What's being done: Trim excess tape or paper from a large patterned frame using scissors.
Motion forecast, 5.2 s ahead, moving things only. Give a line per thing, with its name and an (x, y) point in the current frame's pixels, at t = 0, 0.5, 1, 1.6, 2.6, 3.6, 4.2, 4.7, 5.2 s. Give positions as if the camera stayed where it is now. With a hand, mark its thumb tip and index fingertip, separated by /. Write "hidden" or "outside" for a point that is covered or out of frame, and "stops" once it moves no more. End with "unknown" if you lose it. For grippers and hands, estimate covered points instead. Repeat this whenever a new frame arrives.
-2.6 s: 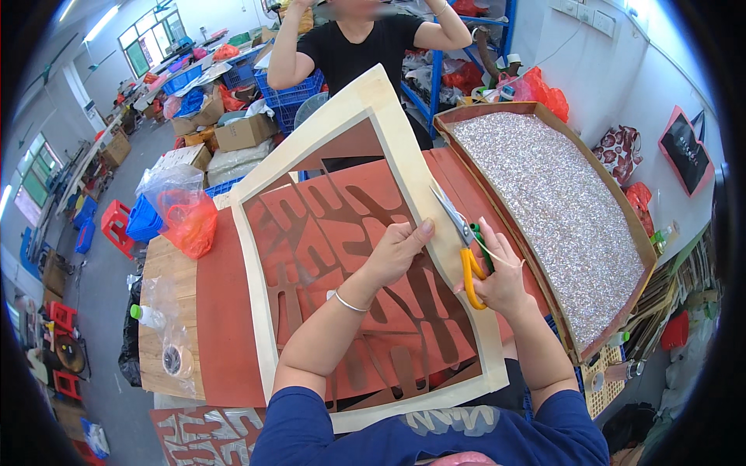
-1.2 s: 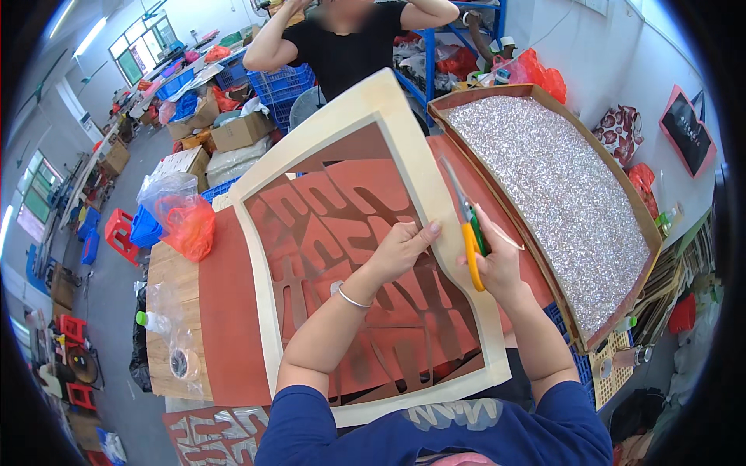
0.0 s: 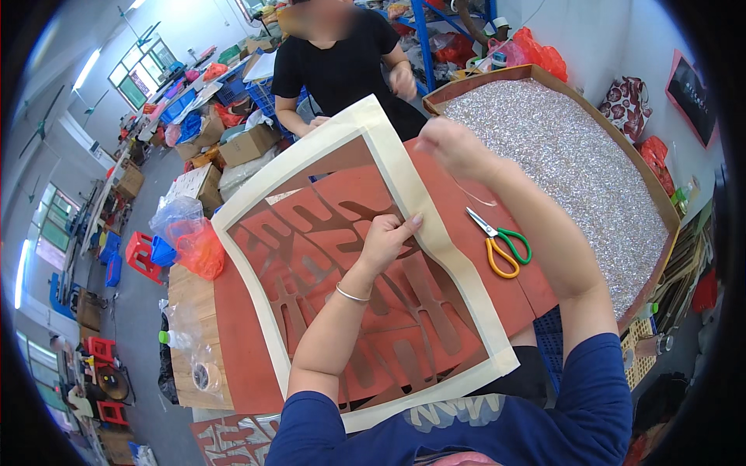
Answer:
patterned stencil sheet with masking tape border: (350, 274) (353, 274) (365, 270) stops
thin strip of masking tape: (471, 195) (473, 270) (469, 340) (463, 371) (470, 388) hidden (493, 327) hidden hidden
left hand: (418, 213)/(425, 224) (398, 211)/(394, 220) (467, 309)/(481, 321) (464, 340)/(477, 335) (465, 350)/(473, 345) (448, 317)/(484, 309) (471, 312)/(524, 318) (452, 320)/(484, 286) (421, 359)/(443, 288)
right hand: (421, 148)/(426, 145) (503, 222)/(506, 224) (477, 331)/(474, 326) (468, 373)/(464, 358) (473, 376)/(459, 360) (453, 350)/(460, 310) (511, 297)/(502, 287) (461, 309)/(473, 256) (427, 355)/(439, 304)

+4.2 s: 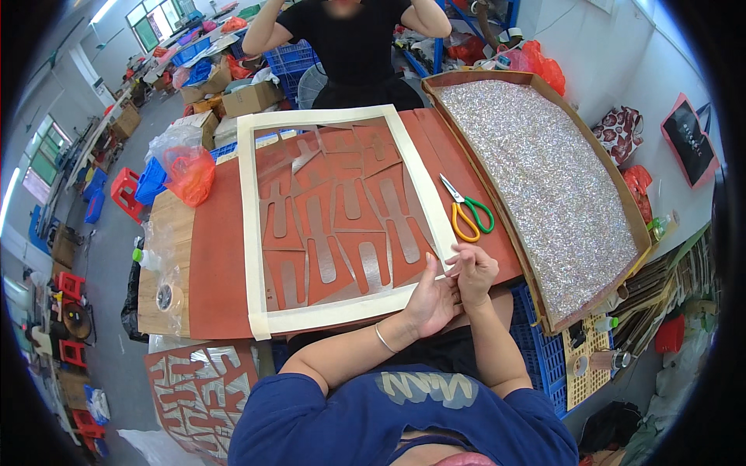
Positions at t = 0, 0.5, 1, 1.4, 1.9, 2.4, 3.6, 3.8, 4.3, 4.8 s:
thin strip of masking tape: (445, 275) hidden hidden hidden hidden hidden hidden (475, 252) hidden hidden
left hand: (426, 254)/(476, 274) (407, 250)/(441, 233) (373, 272)/(403, 218) (385, 235)/(423, 212) (391, 272)/(426, 227) (414, 296)/(432, 234) (400, 277)/(429, 252) (451, 271)/(478, 251) (476, 394)/(496, 374) (431, 384)/(437, 383)
right hand: (466, 250)/(459, 241) (416, 243)/(434, 202) (379, 273)/(396, 222) (375, 264)/(398, 208) (427, 214)/(439, 174) (414, 255)/(421, 208) (482, 278)/(482, 265) (507, 310)/(495, 278) (455, 362)/(436, 341) (417, 359)/(403, 359)

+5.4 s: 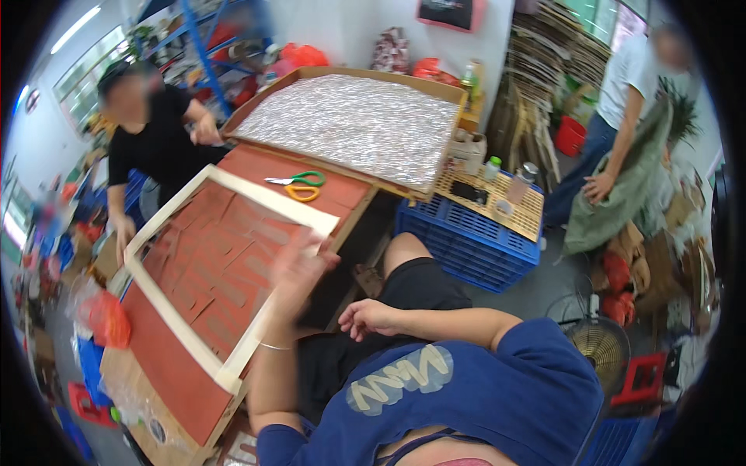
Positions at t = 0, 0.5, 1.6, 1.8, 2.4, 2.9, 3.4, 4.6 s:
patterned stencil sheet with masking tape border: (216, 266) (216, 266) (216, 266) (216, 266) (216, 266) (328, 108) (332, 114) (276, 214)
thin strip of masking tape: hidden hidden hidden (676, 137) (420, 201) hidden hidden hidden
left hand: (323, 258)/(317, 230) (89, 208)/(84, 199) (328, 308)/(331, 310) (334, 306)/(338, 308) (348, 314)/(353, 313) (323, 241)/(330, 242) (290, 136)/(289, 144) (202, 251)/(199, 234)
right hand: (354, 323)/(342, 322) (374, 320)/(363, 321) (468, 179)/(458, 177) (682, 180)/(669, 149) (418, 221)/(418, 215) (346, 167)/(350, 146) (341, 170)/(348, 146) (358, 143)/(353, 146)

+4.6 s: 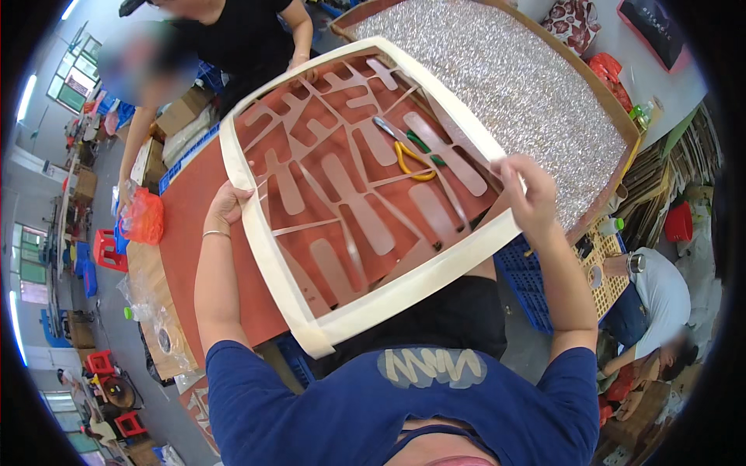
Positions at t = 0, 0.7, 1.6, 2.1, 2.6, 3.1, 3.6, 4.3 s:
patterned stencil sheet with masking tape border: (356, 181) (265, 223) (280, 234) (282, 248) (284, 248) stops
scissors with yellow and green handles: (403, 143) (410, 143) (390, 321) (380, 326) (379, 327) (351, 330) (342, 332) (369, 336)
thin strip of masking tape: hidden hidden (348, 318) (344, 323) (342, 325) (342, 327) (338, 331) (328, 339)
left hand: (252, 191)/(254, 165) (271, 275)/(273, 275) (349, 319)/(355, 319) (345, 325)/(353, 325) (344, 327)/(350, 329) (343, 329)/(349, 332) (342, 334)/(347, 336) (332, 349)/(327, 336)
right hand: (508, 169)/(498, 166) (432, 157)/(434, 150) (410, 335)/(395, 313) (404, 341)/(389, 318) (395, 343)/(392, 323) (370, 334)/(388, 335) (358, 332)/(377, 337) (390, 344)/(391, 331)

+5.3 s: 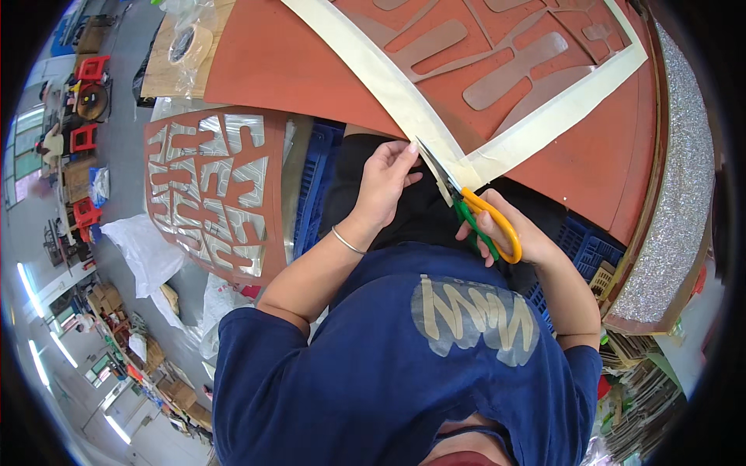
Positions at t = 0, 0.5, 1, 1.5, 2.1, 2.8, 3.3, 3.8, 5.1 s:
patterned stencil sheet with masking tape border: (478, 52) (475, 54) (476, 52) (474, 27) (465, 7) outside outside outside outside
scissors with yellow and green handles: (463, 198) (459, 192) (451, 182) (432, 169) (417, 149) (402, 124) (392, 115) (376, 101) (333, 30)
thin strip of masking tape: (436, 178) (434, 176) (428, 179) (413, 167) (405, 158) (391, 146) (388, 151) (383, 148) (382, 125)
left hand: (411, 146)/(416, 152) (419, 155)/(431, 165) (429, 174)/(431, 192) (418, 164)/(426, 175) (408, 156)/(422, 158) (403, 151)/(417, 164) (399, 158)/(418, 165) (403, 165)/(418, 161) (411, 175)/(430, 170)
right hand: (479, 212)/(471, 215) (478, 210)/(466, 208) (474, 196)/(452, 195) (456, 177)/(435, 180) (437, 152)/(423, 164) (423, 115)/(408, 138) (413, 114)/(405, 134) (396, 90)/(384, 120) (335, 12)/(339, 47)

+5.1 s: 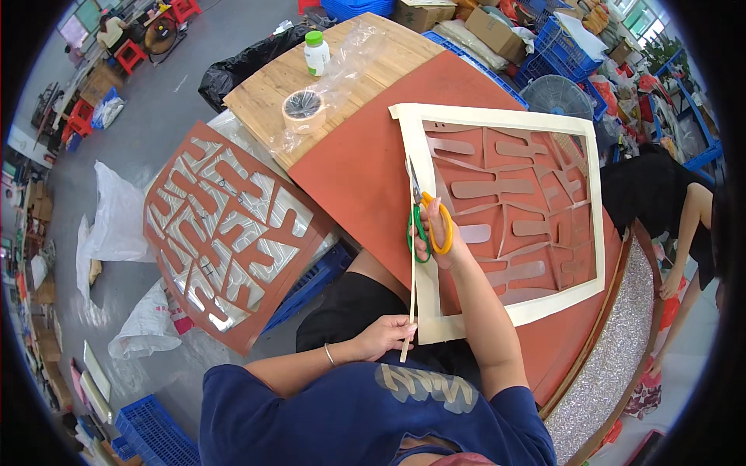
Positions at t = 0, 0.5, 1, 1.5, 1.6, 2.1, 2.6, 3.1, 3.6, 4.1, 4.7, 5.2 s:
patterned stencil sheet with masking tape border: (507, 216) (503, 205) (503, 191) (493, 193) (493, 193) (498, 196) (498, 195) (491, 195) (497, 195) (505, 200) (486, 195) (496, 212)
scissors with yellow and green handles: (422, 203) (417, 174) (409, 151) (406, 155) (404, 160) (412, 161) (396, 160) (390, 159) (396, 145) (409, 130) (463, 271) (568, 286)
thin strip of masking tape: (413, 285) (412, 275) (407, 261) (387, 253) (388, 239) (387, 249) (383, 247) (382, 249) (383, 240) (374, 212) (352, 182) (335, 161)
left hand: (415, 327)/(426, 327) (415, 326)/(419, 334) (410, 322)/(418, 329) (367, 169)/(364, 172) (384, 135)/(378, 139) (402, 155)/(403, 160) (385, 171)/(388, 180) (380, 171)/(381, 179) (389, 169)/(392, 174) (380, 178)/(376, 185) (374, 99)/(364, 98) (369, 105)/(361, 105)
right hand: (435, 196)/(414, 213) (429, 165)/(413, 182) (417, 144)/(407, 161) (418, 154)/(402, 168) (417, 157)/(399, 170) (425, 159)/(414, 175) (408, 160)/(395, 173) (402, 157)/(386, 173) (405, 144)/(396, 161) (419, 129)/(408, 144) (459, 300)/(488, 266) (562, 288)/(565, 298)

